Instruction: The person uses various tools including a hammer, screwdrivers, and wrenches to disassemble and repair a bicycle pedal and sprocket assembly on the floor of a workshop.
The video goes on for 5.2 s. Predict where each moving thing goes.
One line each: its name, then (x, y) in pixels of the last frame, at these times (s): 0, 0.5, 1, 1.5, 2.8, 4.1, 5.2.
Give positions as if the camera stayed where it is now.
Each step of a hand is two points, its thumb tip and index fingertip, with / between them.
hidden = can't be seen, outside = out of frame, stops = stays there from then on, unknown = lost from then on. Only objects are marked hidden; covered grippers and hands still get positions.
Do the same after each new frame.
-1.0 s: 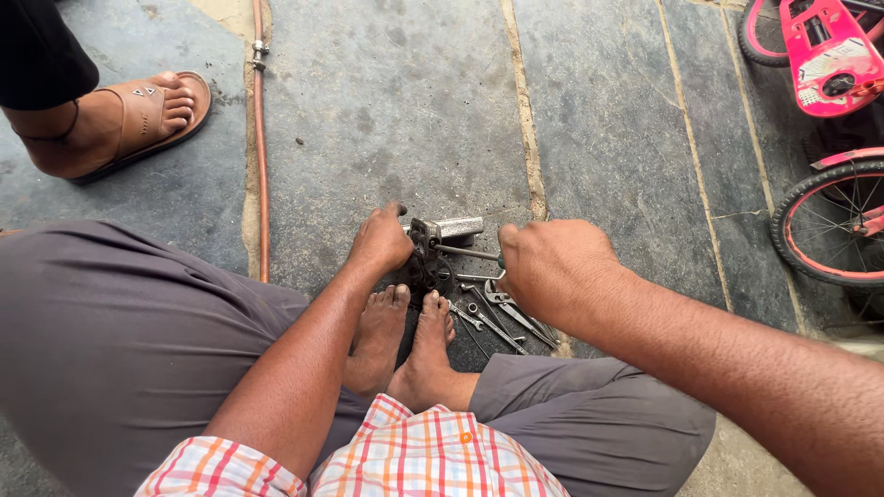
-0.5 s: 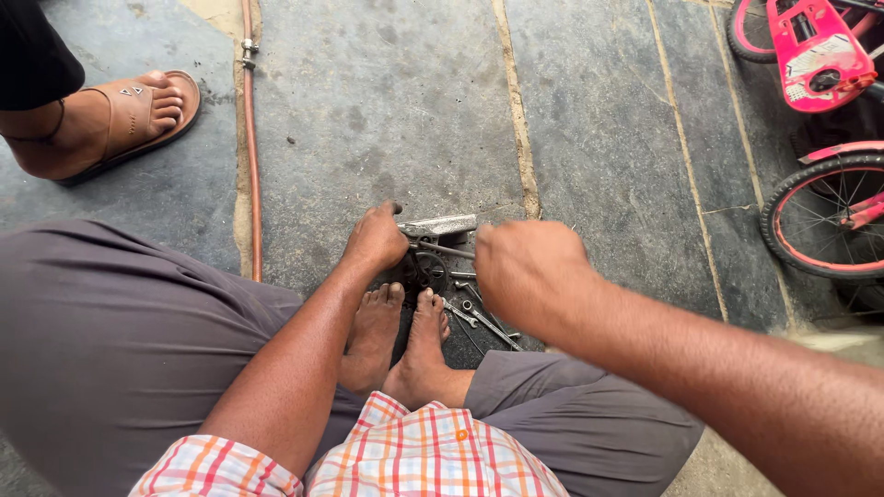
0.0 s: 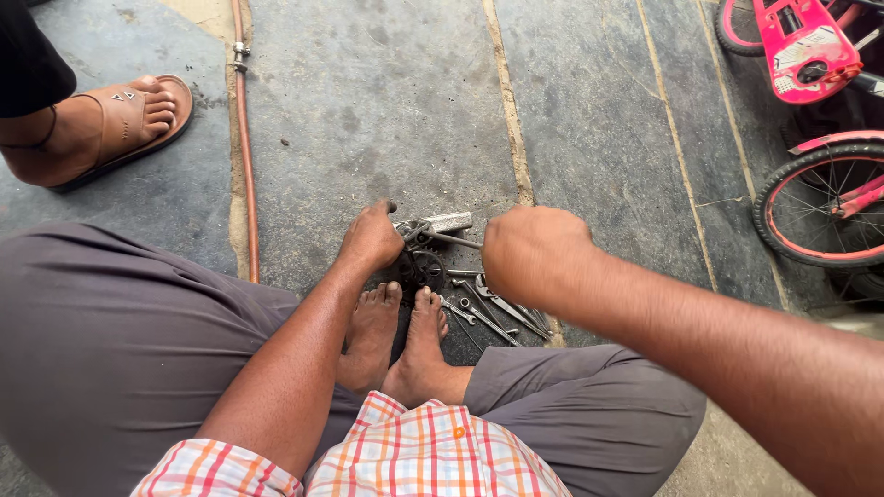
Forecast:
blue-handled screwdriver: (477, 246) (477, 252) (472, 247) (481, 240) (562, 239) (526, 228) (529, 230)
left hand: (389, 239)/(389, 207) (393, 239)/(390, 209) (390, 242)/(390, 211) (390, 242)/(390, 208) (422, 257)/(414, 202) (340, 185)/(331, 131) (419, 249)/(414, 208)
right hand: (507, 264)/(517, 263) (500, 263)/(523, 266) (504, 278)/(514, 275) (508, 269)/(517, 267) (562, 256)/(574, 266) (536, 255)/(540, 251) (459, 323)/(458, 318)

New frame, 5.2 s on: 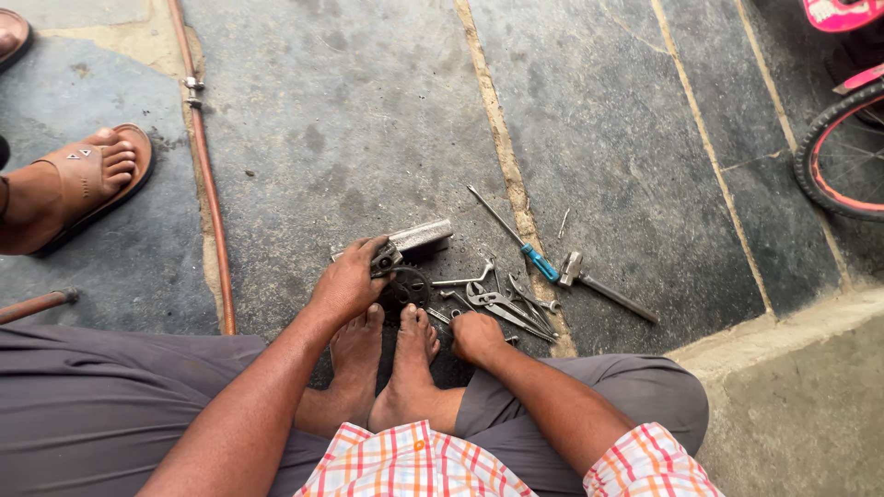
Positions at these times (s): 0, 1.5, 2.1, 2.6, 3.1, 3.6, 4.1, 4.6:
left hand: (392, 278)/(382, 236) (390, 279)/(376, 263) stops
right hand: (460, 338)/(459, 333) (419, 277)/(412, 271) (417, 272)/(402, 260) (409, 281)/(412, 277) (419, 270)/(411, 266) (421, 277)/(412, 268) (419, 283)/(409, 269) (407, 278)/(402, 270)

